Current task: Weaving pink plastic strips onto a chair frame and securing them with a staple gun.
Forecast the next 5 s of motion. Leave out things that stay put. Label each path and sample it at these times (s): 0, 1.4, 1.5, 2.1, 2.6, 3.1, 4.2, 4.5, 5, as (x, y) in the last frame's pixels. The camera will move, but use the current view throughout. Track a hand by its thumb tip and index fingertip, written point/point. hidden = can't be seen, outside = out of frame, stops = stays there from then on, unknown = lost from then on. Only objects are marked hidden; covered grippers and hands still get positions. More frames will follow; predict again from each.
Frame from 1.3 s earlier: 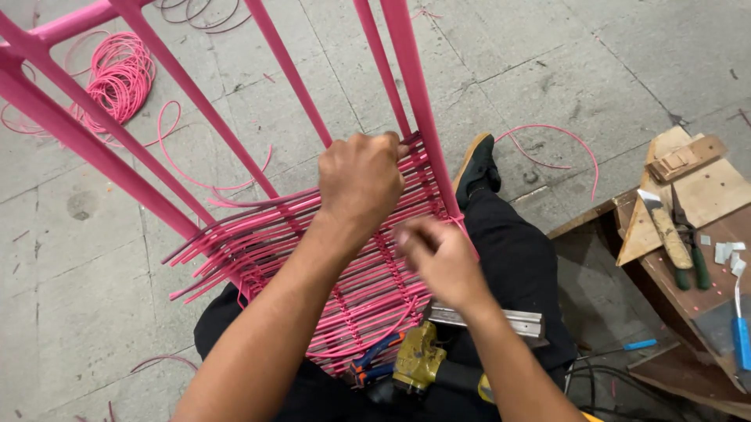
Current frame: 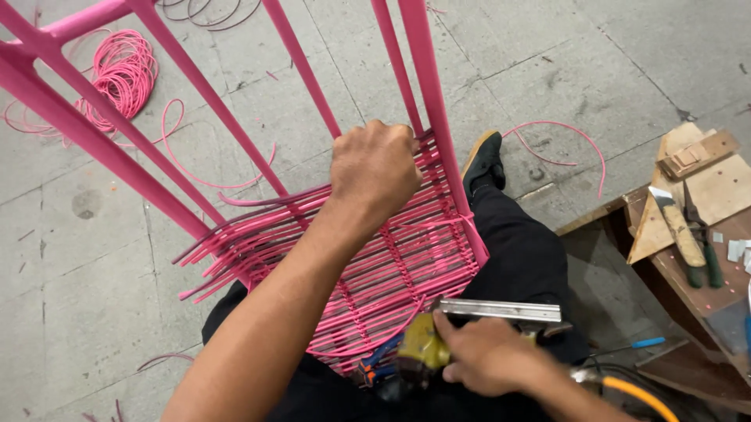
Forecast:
pink woven chair frame: (319, 193) (319, 200) (320, 199) (319, 201) (321, 201) (321, 196) (333, 218) (320, 224) (309, 228)
yellow pneumatic staple gun: (458, 340) (484, 202) (483, 201) (494, 201) (497, 195) (446, 260) (444, 349) stops
left hand: (409, 151)/(403, 153) (397, 161)/(390, 168) (394, 163)/(390, 169) (392, 163)/(389, 168) (392, 158)/(393, 162) (406, 140)/(390, 144) (358, 187)/(352, 169) (359, 184)/(353, 167) (325, 216)/(317, 194)
right hand: (451, 376)/(445, 308) (454, 233)/(462, 238) (453, 233)/(462, 238) (462, 235)/(471, 239) (471, 235)/(470, 224) (455, 291)/(443, 234) (356, 292)/(356, 281) (384, 262)/(382, 253) (429, 252)/(425, 242)

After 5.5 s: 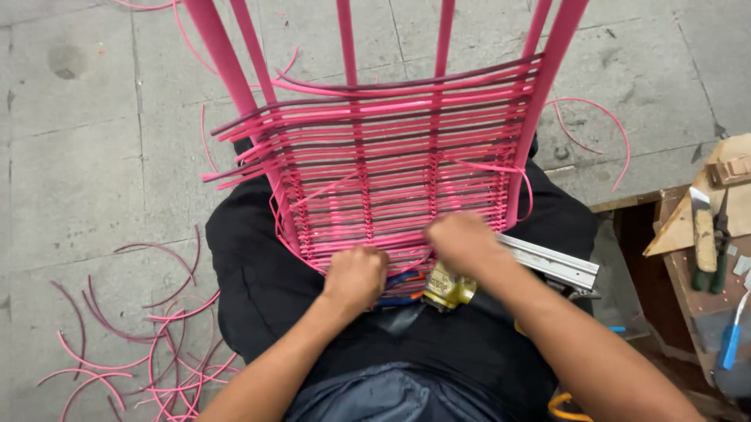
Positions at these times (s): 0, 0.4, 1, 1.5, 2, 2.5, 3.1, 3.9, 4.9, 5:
pink woven chair frame: (393, 135) (393, 135) (393, 135) (393, 135) (393, 135) (393, 135) (393, 135) (393, 135) (386, 87) (387, 86)
pink plastic strip: (399, 267) (396, 248) (361, 274) (359, 239) (352, 252) (332, 273) (341, 129) (382, 46) (375, 62) (375, 65)
dark maroon plastic strip: hidden hidden hidden (449, 214) (429, 274) hidden hidden hidden hidden hidden
left hand: (383, 263)/(379, 266) (396, 264)/(392, 260) (289, 238)/(280, 235) (292, 245)/(300, 241) (334, 241)/(351, 216) (514, 326)/(528, 309) (469, 158)/(490, 124) (507, 47)/(503, 47) (505, 52)/(482, 57) (505, 52)/(484, 59)
right hand: (440, 245)/(434, 238) (413, 246)/(419, 245) (428, 248)/(431, 245) (437, 223)/(440, 212) (420, 242)/(421, 214) (510, 272)/(514, 243) (519, 143)/(532, 127) (535, 88)/(527, 85) (515, 52)/(526, 41) (516, 53)/(526, 39)

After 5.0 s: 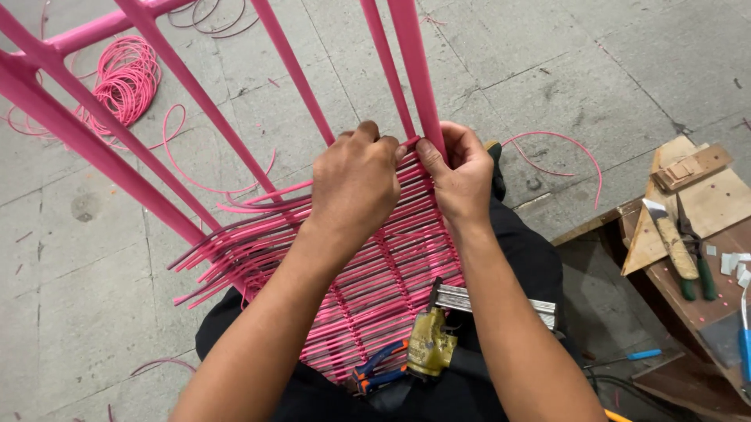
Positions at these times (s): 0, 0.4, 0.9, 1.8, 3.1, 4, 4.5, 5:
pink plastic strip: (299, 186) (303, 186) (297, 185) (301, 192) (309, 196) (302, 180) (300, 179) (296, 166)
left hand: (403, 151)/(391, 157) (406, 153)/(394, 162) (397, 155)/(395, 162) (395, 158)/(400, 157) (403, 155)/(396, 161) (405, 162)/(387, 158) (394, 154)/(389, 156) (387, 163)/(389, 158)
right hand: (421, 141)/(430, 127) (420, 142)/(429, 127) (420, 150)/(429, 130) (424, 153)/(418, 151) (421, 142)/(444, 148) (421, 141)/(443, 147) (416, 291)/(416, 281) (450, 381)/(439, 306)

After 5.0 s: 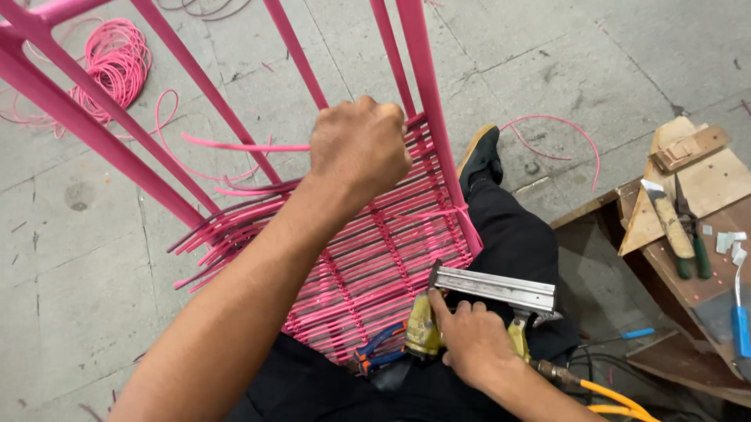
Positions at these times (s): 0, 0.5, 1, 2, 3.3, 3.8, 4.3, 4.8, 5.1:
yellow pneumatic staple gun: (464, 316) (463, 317) (479, 218) (464, 189) (465, 186) stops
left hand: (384, 144)/(386, 140) (390, 137)/(386, 139) (376, 140)/(377, 142) (380, 147)/(372, 150) (381, 148)/(374, 144) stops
right hand: (447, 364)/(436, 290) (464, 348)/(445, 286) (454, 265)/(454, 246) (450, 216)/(454, 214) (458, 217)/(463, 219) (459, 219)/(454, 204) (459, 214)/(449, 186) stops

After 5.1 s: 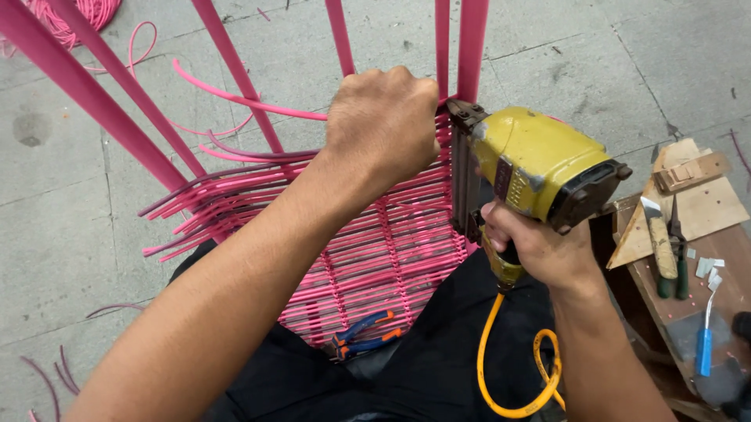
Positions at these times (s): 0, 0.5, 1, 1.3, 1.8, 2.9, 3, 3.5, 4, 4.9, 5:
yellow pneumatic staple gun: (532, 178) (529, 178) (529, 180) (525, 178) (510, 196) (442, 341) stops
pink plastic strip: (299, 115) (299, 115) (300, 114) (301, 113) (304, 117) (279, 184) (275, 182) (277, 94) (275, 92) (255, 67) (256, 67)
left hand: (421, 126)/(408, 117) (415, 127)/(408, 116) (407, 122)/(405, 120) (407, 124)/(406, 119) (411, 115)/(409, 110) (456, 229)/(472, 194) (451, 230)/(469, 196) (468, 128)/(452, 126) (443, 103)/(429, 113) (413, 99)/(416, 108) (410, 101)/(411, 110)
right hand: (490, 207)/(484, 177) (488, 208)/(485, 182) (488, 208)/(484, 179) (487, 210)/(485, 182) (481, 230)/(491, 216) (421, 386)/(405, 336) (419, 389)/(404, 340) (498, 129)/(502, 99) (473, 110)/(482, 101) (461, 106)/(474, 76) (460, 106)/(473, 76)

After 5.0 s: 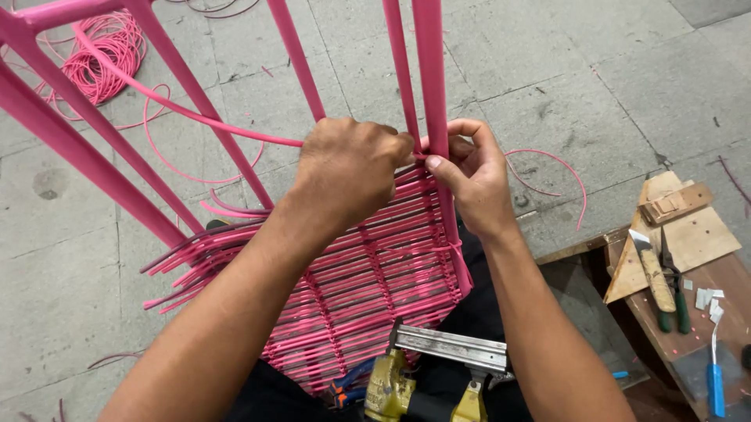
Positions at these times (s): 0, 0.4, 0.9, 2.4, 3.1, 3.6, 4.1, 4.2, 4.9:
pink plastic strip: (246, 134) (247, 139) (252, 141) (223, 189) (219, 197) (218, 198) (219, 202) (218, 199) (224, 206)
left hand: (384, 156)/(387, 163) (384, 157)/(390, 160) (382, 153)/(392, 153) (311, 197)/(326, 183) (309, 200)/(330, 184) (310, 201)/(330, 184) (310, 202)/(330, 186) (311, 204)/(329, 186) (314, 196)/(328, 183)
right hand: (431, 158)/(441, 131) (431, 159)/(442, 134) (429, 158)/(443, 137) (354, 178)/(358, 176) (358, 181)/(354, 181) (358, 179)/(353, 180) (357, 180)/(352, 180) (358, 178)/(354, 179) (358, 173)/(360, 177)

